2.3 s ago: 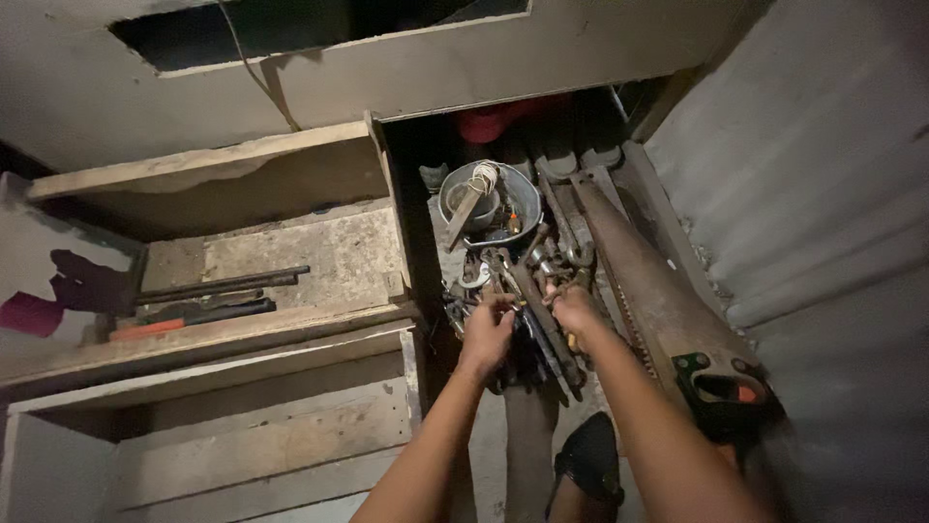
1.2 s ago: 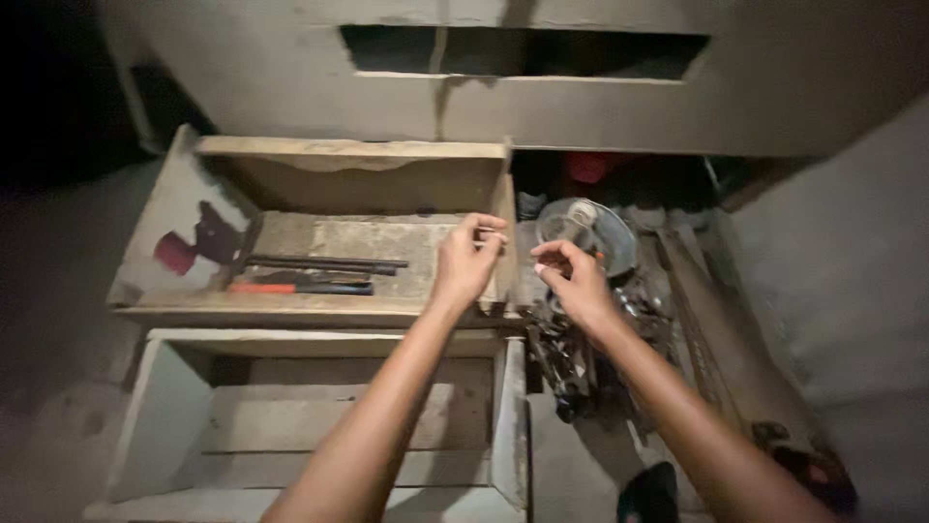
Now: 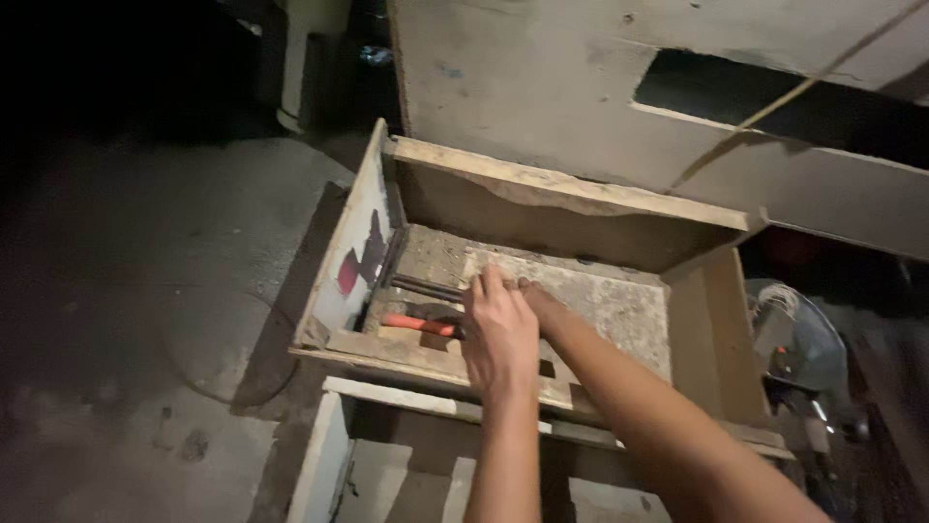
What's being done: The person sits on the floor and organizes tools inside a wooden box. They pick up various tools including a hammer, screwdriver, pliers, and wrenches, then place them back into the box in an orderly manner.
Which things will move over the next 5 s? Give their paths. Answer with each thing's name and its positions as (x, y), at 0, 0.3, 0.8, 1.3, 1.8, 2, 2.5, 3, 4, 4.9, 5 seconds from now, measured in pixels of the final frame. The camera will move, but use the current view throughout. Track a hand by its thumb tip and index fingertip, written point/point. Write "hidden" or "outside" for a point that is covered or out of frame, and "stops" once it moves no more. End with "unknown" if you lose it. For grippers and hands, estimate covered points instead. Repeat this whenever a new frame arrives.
hammer with long pale wooden handle: hidden hidden hidden (449, 322) (488, 289) (487, 297) (462, 278) (462, 283) (493, 297) (647, 350) (682, 359)
hammer with orange and black handle: (447, 330) (447, 330) (447, 330) (447, 330) (447, 330) (447, 330) (447, 330) (437, 317) (542, 254) (722, 313) (757, 325)
dark metal pliers: (441, 316) (441, 316) hidden hidden hidden hidden hidden hidden (546, 228) (754, 279) (789, 294)
left hand: (509, 287)/(492, 268) (510, 285)/(503, 280) (507, 290)/(501, 276) (490, 291)/(473, 266) (495, 268)/(475, 281) (468, 271)/(450, 279) (476, 269)/(465, 271) (471, 272)/(469, 279) (463, 266)/(431, 272) (609, 301)/(587, 289) (637, 310)/(636, 301)
right hand: (490, 315)/(488, 291) (488, 318)/(490, 303) (457, 353)/(481, 308) (491, 332)/(509, 325) (515, 284)/(490, 286) (515, 262)/(498, 266) (481, 282)/(456, 296) (482, 304)/(486, 303) (591, 283)/(607, 259) (801, 378)/(826, 341) (833, 403)/(863, 361)

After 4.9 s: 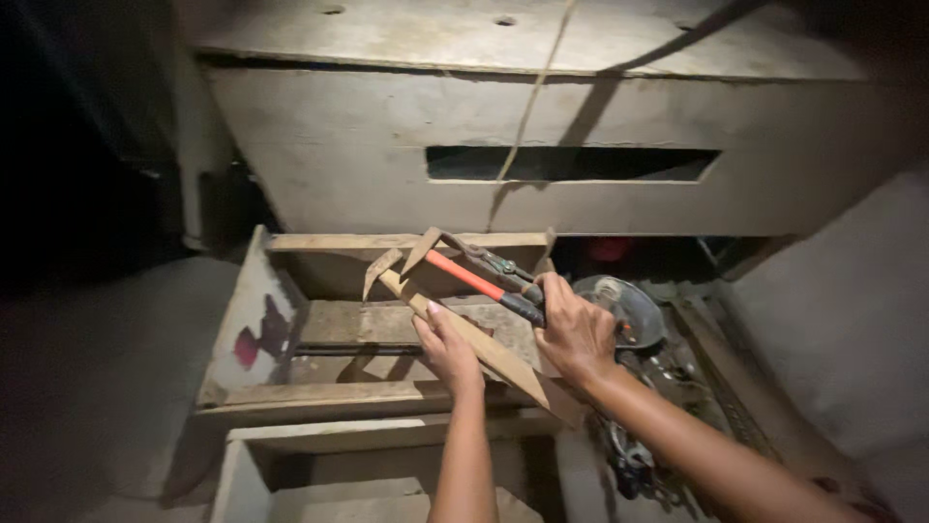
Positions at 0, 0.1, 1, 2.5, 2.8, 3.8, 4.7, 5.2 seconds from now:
hammer with long pale wooden handle: (457, 328) (481, 329) (656, 375) (658, 427) (671, 424) (644, 363) stops
hammer with orange and black handle: (491, 291) (517, 293) (694, 336) (662, 320) stops
dark metal pliers: (498, 264) (522, 269) (709, 339) (676, 383) hidden hidden hidden hidden
left hand: (430, 303)/(425, 302) (452, 306)/(460, 302) (668, 323)/(662, 324) (659, 388)/(633, 368) (664, 360)/(637, 340) (428, 287)/(418, 279) (375, 313)/(348, 306) (371, 312)/(351, 308)
right hand: (543, 318)/(542, 290) (567, 329)/(567, 297) (713, 367)/(728, 350) (675, 405)/(687, 405) (674, 378)/(674, 369) (490, 319)/(490, 314) (421, 342)/(420, 335) (392, 342)/(402, 323)

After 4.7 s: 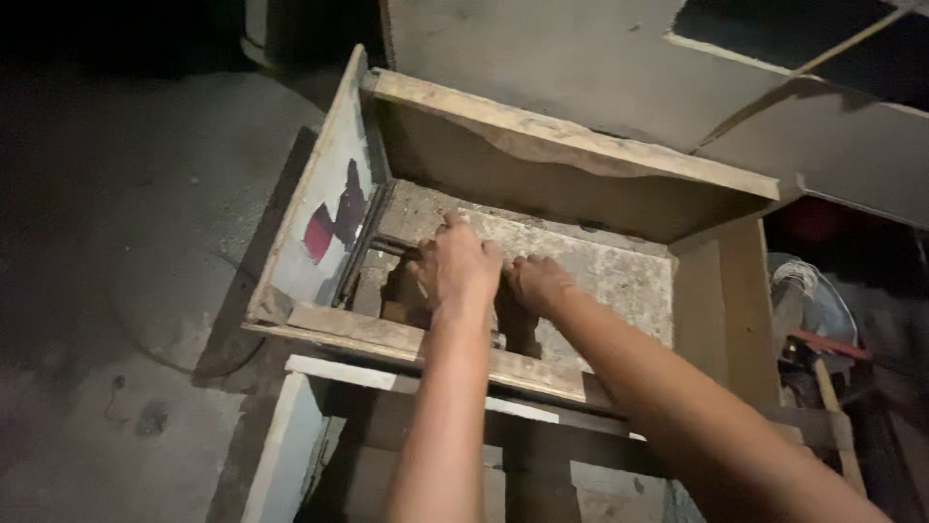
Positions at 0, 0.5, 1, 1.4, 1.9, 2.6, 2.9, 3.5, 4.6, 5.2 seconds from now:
metal T-handle socket wrench: (436, 253) (450, 256) (446, 255) (452, 262) (493, 226) (843, 334) outside (847, 448) hidden (868, 450)
left hand: (491, 246)/(452, 221) (486, 242)/(455, 225) (480, 240)/(453, 226) (479, 257)/(467, 248) (517, 254)/(506, 229) outside/(923, 365) outside (852, 494)/(872, 457) (923, 447)/outside (552, 264)/(547, 225)
right hand: (513, 283)/(513, 272) (493, 285)/(509, 260) (502, 291)/(525, 278) (509, 283)/(514, 280) (535, 258)/(557, 270) outside outside outside (908, 443)/(906, 420) (611, 336)/(608, 327)

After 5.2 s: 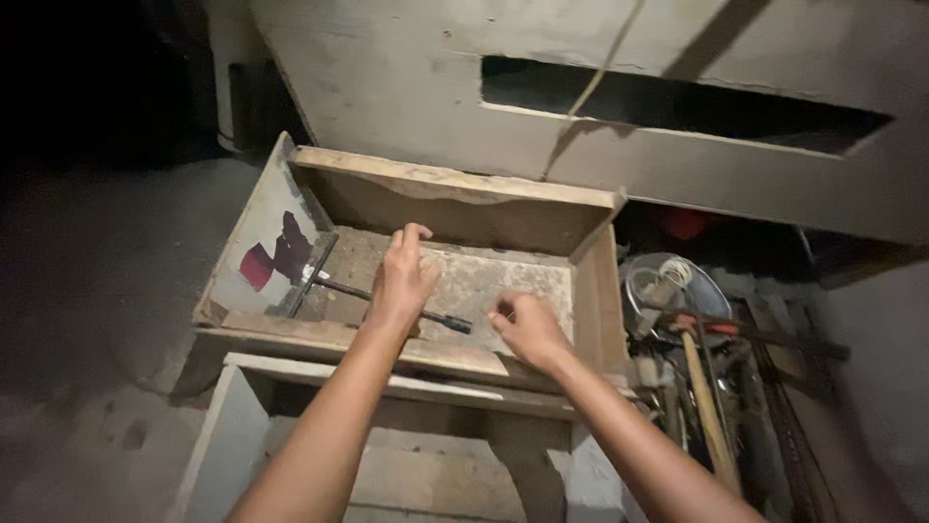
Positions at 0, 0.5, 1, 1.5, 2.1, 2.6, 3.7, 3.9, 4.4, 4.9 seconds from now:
metal T-handle wrench with thick socket: (386, 302) (386, 302) (373, 286) (378, 267) (379, 256) (515, 268) (729, 396) (727, 400) (727, 394) (726, 385)
left hand: (433, 267)/(424, 239) (406, 267)/(393, 245) (420, 277)/(400, 265) (421, 297)/(422, 279) (420, 251)/(416, 259) (561, 269)/(553, 271) (728, 450)/(731, 391) (717, 449)/(722, 398) (716, 349)/(718, 321) (383, 281)/(375, 266)
right hand: (493, 317)/(495, 312) (452, 313)/(458, 302) (429, 314)/(439, 306) (421, 289)/(425, 279) (423, 286)/(440, 278) (557, 334)/(566, 330) (739, 456)/(725, 458) (728, 464)/(722, 459) (712, 389)/(714, 370) (473, 315)/(473, 309)

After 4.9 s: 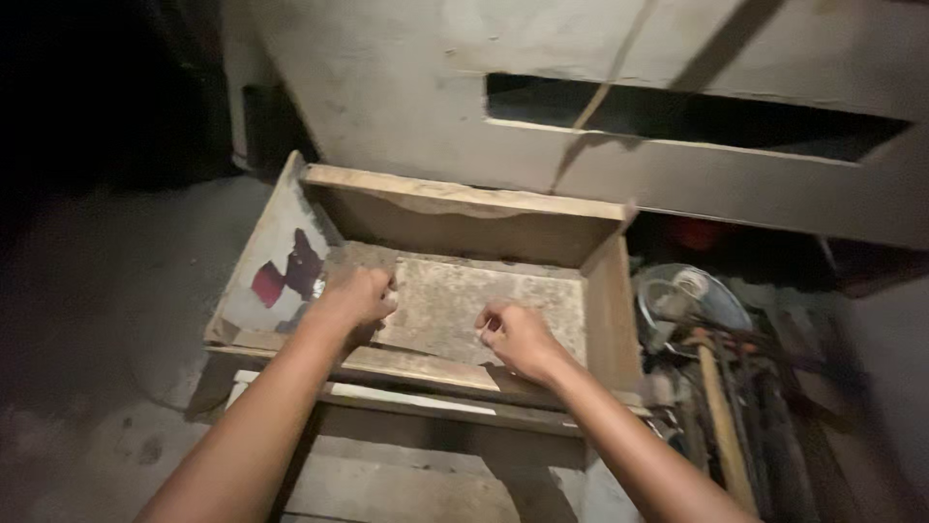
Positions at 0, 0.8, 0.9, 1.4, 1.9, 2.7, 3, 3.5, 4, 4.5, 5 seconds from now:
short sledgehammer with block head: hidden (377, 341) (374, 332) (377, 312) (404, 277) (694, 323) (755, 377) (768, 394) stops
left hand: (396, 301)/(388, 286) (371, 310)/(378, 297) (371, 309)/(378, 296) (387, 345)/(394, 317) (404, 291)/(407, 267) (693, 344)/(712, 334) (744, 408)/(787, 386) (755, 462)/(760, 404) (748, 424)/(738, 404) (637, 341)/(638, 316) (401, 284)/(397, 271)
right hand: (484, 336)/(485, 330) (419, 359)/(417, 349) (415, 352)/(417, 332) (415, 328)/(418, 303) (445, 318)/(458, 296) (702, 393)/(721, 379) (734, 436)/(729, 446) (757, 442)/(762, 441) (757, 441)/(772, 432) (654, 371)/(662, 349) (499, 347)/(497, 330)

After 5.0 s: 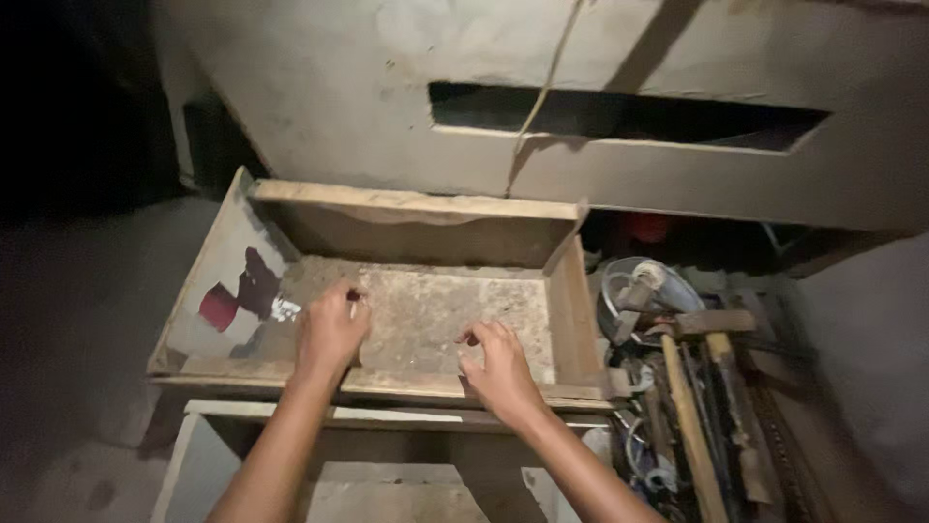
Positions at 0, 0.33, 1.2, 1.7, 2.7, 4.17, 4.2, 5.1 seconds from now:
left hand: (363, 301)/(359, 289) (337, 296)/(331, 287) (300, 267)/(300, 270) (299, 279)/(297, 286) (327, 301)/(318, 310) (657, 472)/(610, 455) (671, 483)/(622, 463) (759, 521)/(716, 510)
right hand: (468, 359)/(465, 342) (419, 363)/(412, 359) (419, 363)/(392, 355) (418, 343)/(419, 330) (434, 317)/(431, 313) (694, 432)/(696, 396) (708, 433)/(710, 395) (768, 452)/(770, 435)

